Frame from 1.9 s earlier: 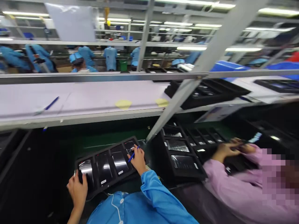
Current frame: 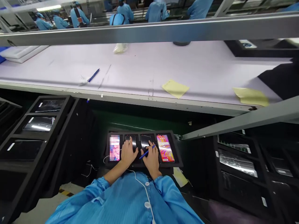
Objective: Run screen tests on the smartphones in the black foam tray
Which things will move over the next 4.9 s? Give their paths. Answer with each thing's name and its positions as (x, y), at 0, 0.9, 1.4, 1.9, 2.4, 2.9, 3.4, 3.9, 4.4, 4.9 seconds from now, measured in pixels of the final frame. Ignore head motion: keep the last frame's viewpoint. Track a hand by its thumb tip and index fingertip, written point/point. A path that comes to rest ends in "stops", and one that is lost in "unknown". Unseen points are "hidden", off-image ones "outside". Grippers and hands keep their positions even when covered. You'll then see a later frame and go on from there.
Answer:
blue pen: (147, 152) (167, 154) (168, 149) (146, 152) (150, 152) (128, 151) (129, 153) (119, 149) (126, 148) (129, 156)
left hand: (135, 148)/(131, 138) (114, 145)/(112, 141) (111, 148)/(109, 142) (111, 149)/(107, 142) (112, 149)/(108, 142) (114, 149)/(109, 142) (114, 148)/(110, 142) (111, 150)/(109, 144) (100, 172)/(101, 167) (100, 182)/(102, 179)
right hand: (142, 150)/(145, 150) (159, 150)/(164, 149) (163, 152)/(167, 147) (143, 152)/(144, 147) (147, 154)/(148, 149) (127, 154)/(126, 148) (127, 156)/(127, 151) (116, 151)/(120, 148) (120, 149)/(126, 147) (124, 156)/(129, 155)

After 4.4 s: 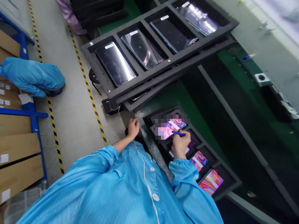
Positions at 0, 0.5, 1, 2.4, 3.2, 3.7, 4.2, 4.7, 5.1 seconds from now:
blue pen: (181, 134) (182, 144) (192, 166) (221, 202) (220, 206) (219, 205) (216, 204) (210, 201) (207, 201)
left hand: (138, 121)/(140, 118) (131, 125)/(133, 125) (164, 136)/(163, 129) (181, 158)/(182, 144) (189, 152)/(186, 138) (193, 166)/(193, 153) (190, 158)/(189, 143) (175, 162)/(176, 148) (174, 161)/(178, 149)
right hand: (174, 127)/(179, 132) (179, 139)/(181, 143) (188, 160)/(187, 159) (223, 197)/(217, 193) (220, 201)/(212, 195) (220, 199)/(212, 194) (216, 199)/(210, 194) (210, 195)/(204, 191) (207, 195)/(202, 192)

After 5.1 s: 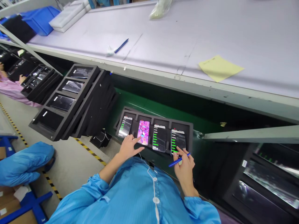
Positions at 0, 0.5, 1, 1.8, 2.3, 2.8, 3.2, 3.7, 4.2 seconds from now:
blue pen: (179, 160) (178, 166) (177, 167) (179, 167) (178, 167) (178, 168) (178, 169) (152, 152) (145, 144)
left hand: (143, 148)/(141, 138) (145, 146)/(144, 134) (146, 131)/(142, 121) (145, 131)/(140, 120) (145, 132)/(141, 120) (144, 137)/(142, 127) (144, 143)/(144, 136) (131, 134)/(135, 131) (135, 139)/(139, 135)
right hand: (174, 155)/(174, 156) (174, 160)/(174, 161) (173, 160)/(174, 162) (175, 161)/(175, 163) (174, 161)/(174, 163) (174, 161)/(174, 163) (174, 162)/(174, 162) (148, 147)/(149, 148) (141, 141)/(140, 135)

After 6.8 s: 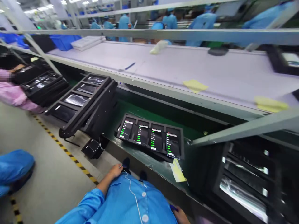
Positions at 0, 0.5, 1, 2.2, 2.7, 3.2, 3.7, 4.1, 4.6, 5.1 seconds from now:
blue pen: hidden (168, 193) (176, 149) (131, 133) (172, 136) (153, 137) (174, 136) (149, 135) (168, 137) (148, 142)

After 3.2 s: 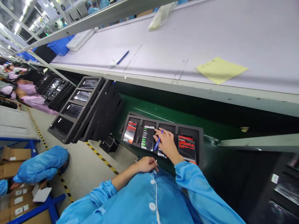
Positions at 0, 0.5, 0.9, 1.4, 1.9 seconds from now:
blue pen: (158, 141) (187, 139) (155, 138) (178, 140) (154, 146)
left hand: (159, 165)/(159, 168) (184, 171)/(181, 172) (184, 172)/(179, 173) (192, 176)/(187, 178) (188, 177)/(187, 173)
right hand: (156, 136)/(155, 135) (180, 135)/(178, 134) (152, 135)/(150, 132) (177, 135)/(173, 135) (151, 143)/(149, 142)

